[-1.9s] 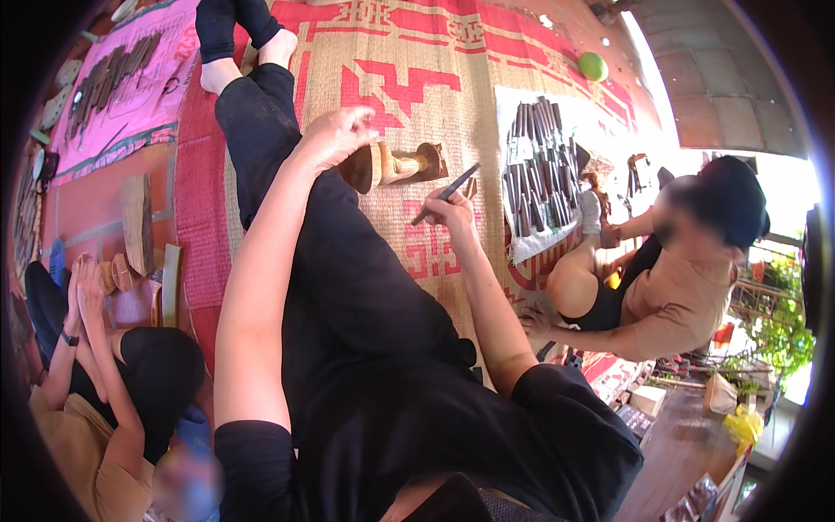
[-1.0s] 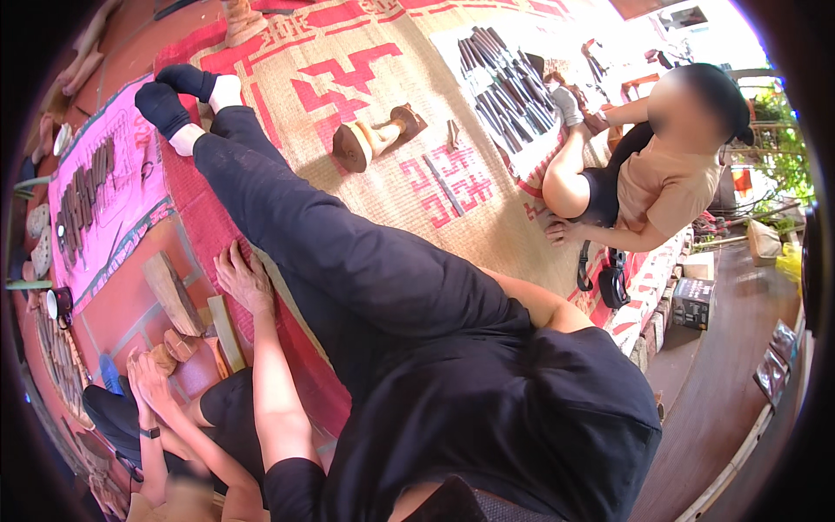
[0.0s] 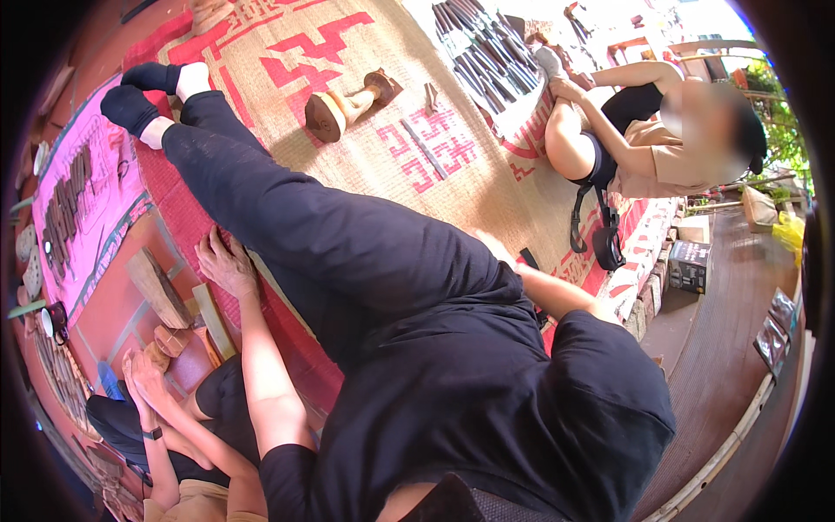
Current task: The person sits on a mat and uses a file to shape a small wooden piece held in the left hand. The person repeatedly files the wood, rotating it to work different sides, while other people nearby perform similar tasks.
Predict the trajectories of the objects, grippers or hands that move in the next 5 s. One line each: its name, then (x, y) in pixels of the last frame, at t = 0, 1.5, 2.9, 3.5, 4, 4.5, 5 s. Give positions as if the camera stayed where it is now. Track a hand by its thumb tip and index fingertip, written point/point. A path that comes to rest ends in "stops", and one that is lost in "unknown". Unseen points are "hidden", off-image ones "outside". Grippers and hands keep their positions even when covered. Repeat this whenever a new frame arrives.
flat metal file: (424, 150) (424, 150) (408, 107) (378, 85) (371, 81) (388, 108) (389, 110)
left hand: (233, 238)/(213, 229) (231, 239)/(212, 229) (323, 126)/(290, 86) (330, 130)/(315, 105) (331, 122)/(315, 94) stops
right hand: (467, 259)/(468, 252) (488, 271)/(485, 268) (406, 107)/(409, 106) (347, 99)/(348, 99) (353, 100)/(345, 83) (403, 119)/(391, 114) (391, 102)/(383, 110)

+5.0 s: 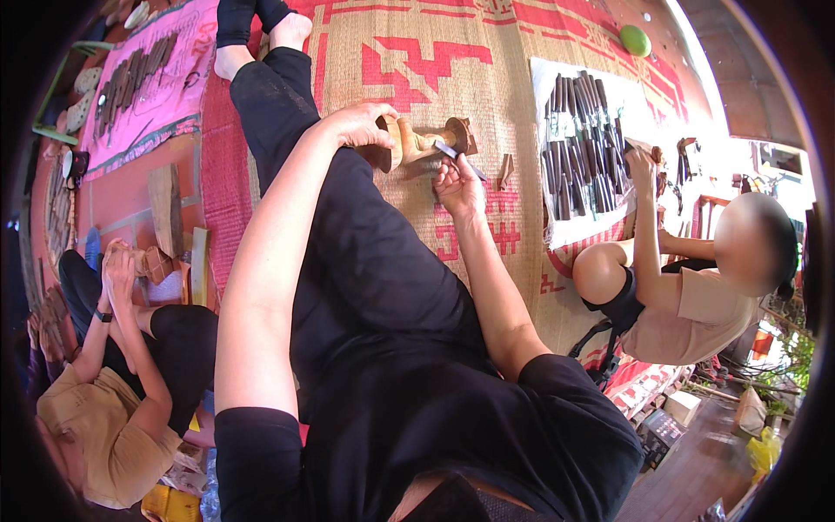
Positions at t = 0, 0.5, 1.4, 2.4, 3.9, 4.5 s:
flat metal file: (461, 162) (457, 140) (443, 130) (454, 121) stops
left hand: (390, 146)/(396, 116) (403, 132)/(402, 126) (389, 121)/(382, 123) (383, 149)/(386, 117) stops
right hand: (465, 156)/(454, 158) (455, 137)/(451, 138) (420, 130)/(422, 134) (416, 121)/(419, 122) (413, 127)/(418, 128) (416, 120)/(421, 120)

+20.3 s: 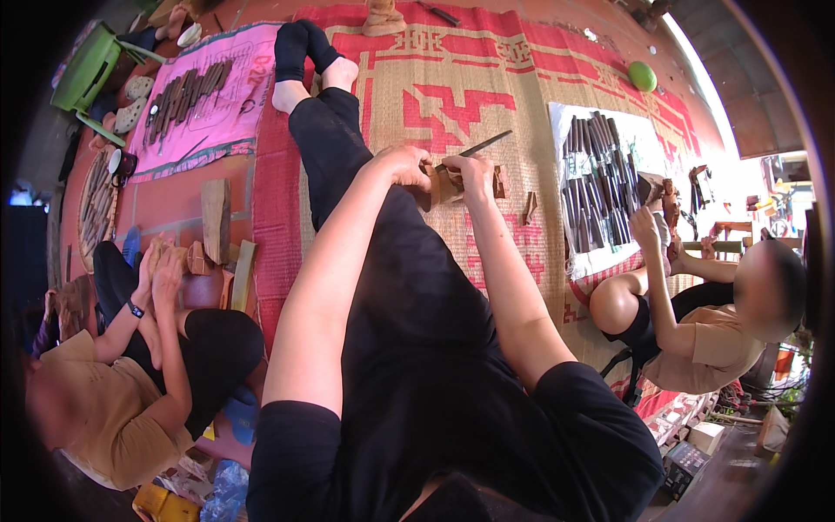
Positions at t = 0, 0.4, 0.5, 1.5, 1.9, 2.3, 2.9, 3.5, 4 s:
flat metal file: (472, 150) (471, 146) (468, 143) (478, 145) (482, 145) (484, 148) stops
carved wooden figurine: (451, 184) (448, 183) (447, 183) (467, 179) (468, 178) (468, 179) (475, 175) (467, 176) (466, 177)
left hand: (426, 189)/(425, 162) (425, 189)/(426, 164) (425, 189)/(426, 164) (442, 186)/(441, 165) (444, 185)/(440, 167) (445, 182)/(440, 169) (451, 171)/(450, 154) (443, 183)/(442, 152) (446, 179)/(439, 166)
right hand: (447, 157)/(450, 159) (444, 157)/(448, 160) (443, 152)/(446, 152) (456, 150)/(458, 151) (460, 151)/(462, 149) stops

